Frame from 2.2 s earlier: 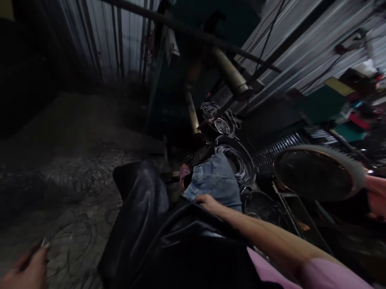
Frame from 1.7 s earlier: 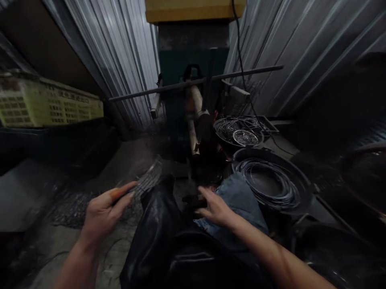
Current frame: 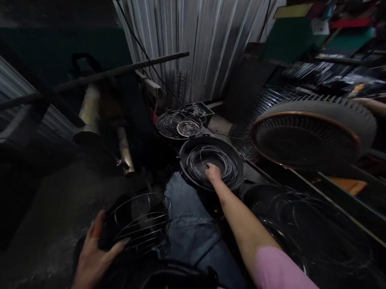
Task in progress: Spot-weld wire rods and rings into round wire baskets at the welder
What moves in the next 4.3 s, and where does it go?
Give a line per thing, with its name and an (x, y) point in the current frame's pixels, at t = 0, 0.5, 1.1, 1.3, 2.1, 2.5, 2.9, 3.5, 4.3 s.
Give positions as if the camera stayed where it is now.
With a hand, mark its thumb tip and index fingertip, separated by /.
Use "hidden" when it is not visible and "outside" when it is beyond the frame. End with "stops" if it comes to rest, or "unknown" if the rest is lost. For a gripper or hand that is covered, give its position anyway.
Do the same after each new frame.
thin wire ring: hidden hidden (213, 165) (214, 163) (214, 189) (211, 194) (265, 220) (175, 201) (128, 210)
left hand: (123, 232)/(101, 212) (129, 222)/(111, 205) (188, 207)/(190, 191) (207, 206)/(207, 187) (191, 181)/(189, 174) (191, 187)/(188, 179) (224, 205)/(220, 196) (152, 230)/(154, 214) (118, 232)/(110, 207)
right hand: (207, 170)/(206, 165) (205, 168)/(202, 164) (228, 178)/(224, 179) (228, 175)/(224, 174) (235, 184)/(239, 176) (235, 187)/(229, 181) (305, 205)/(301, 195) (180, 177)/(175, 175) (108, 194)/(109, 193)

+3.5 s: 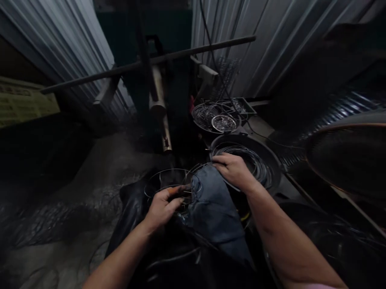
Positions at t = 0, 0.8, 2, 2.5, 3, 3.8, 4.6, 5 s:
round wire basket frame: (166, 186) (168, 193) (172, 156) (171, 154) (171, 151) (164, 154) (169, 153) (165, 152)
thin wire ring: (206, 183) (165, 177) (167, 150) (166, 145) (166, 143) (164, 148) (166, 147) (161, 147)
left hand: (184, 199)/(185, 188) (153, 191)/(149, 171) (156, 164)/(153, 146) (155, 157)/(151, 140) (155, 155)/(151, 139) (173, 166)/(164, 159) (171, 158)/(168, 157) (172, 161)/(163, 155)
right hand: (215, 163)/(210, 161) (156, 159)/(156, 158) (178, 150)/(181, 153) (177, 143)/(180, 145) (176, 140)/(180, 142) (187, 149)/(189, 146) (179, 151)/(177, 153) (175, 153)/(173, 152)

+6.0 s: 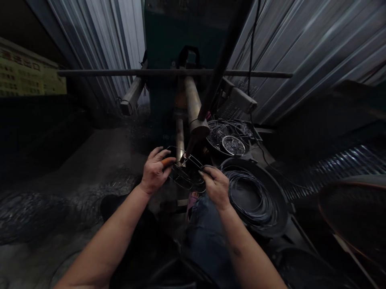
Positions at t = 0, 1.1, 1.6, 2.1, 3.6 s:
right hand: (202, 171)/(201, 173) (209, 188)/(209, 182) (209, 184)/(206, 183) (200, 171)/(198, 173) (192, 163)/(189, 164)

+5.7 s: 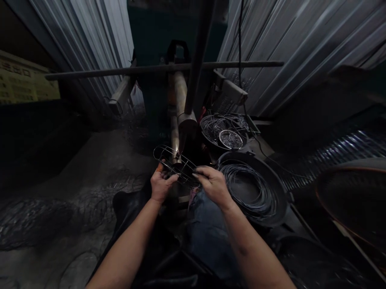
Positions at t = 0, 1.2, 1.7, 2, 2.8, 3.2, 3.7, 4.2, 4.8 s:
left hand: (178, 174)/(165, 159) (171, 170)/(167, 166) (172, 165)/(170, 166) (176, 169)/(174, 170) (169, 164)/(176, 171) (184, 179)/(175, 163) (184, 177)/(176, 161) (182, 178)/(171, 161) (181, 173)/(170, 157)
right hand: (196, 174)/(192, 175) (194, 174)/(191, 176) (189, 162)/(187, 165) (202, 181)/(200, 180) (188, 162)/(186, 164) (200, 177)/(198, 175) (201, 176)/(197, 176) (189, 170)/(187, 171) (186, 163)/(184, 163)

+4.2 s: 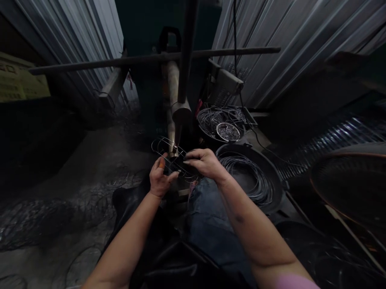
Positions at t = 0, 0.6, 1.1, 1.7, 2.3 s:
left hand: (179, 171)/(167, 155) (178, 167)/(167, 151) (179, 166)/(168, 151) (171, 162)/(160, 153) (172, 162)/(166, 157)
right hand: (186, 163)/(183, 164) (182, 156)/(180, 156) (184, 159)/(182, 158) (189, 156)/(187, 155) (184, 150)/(184, 151)

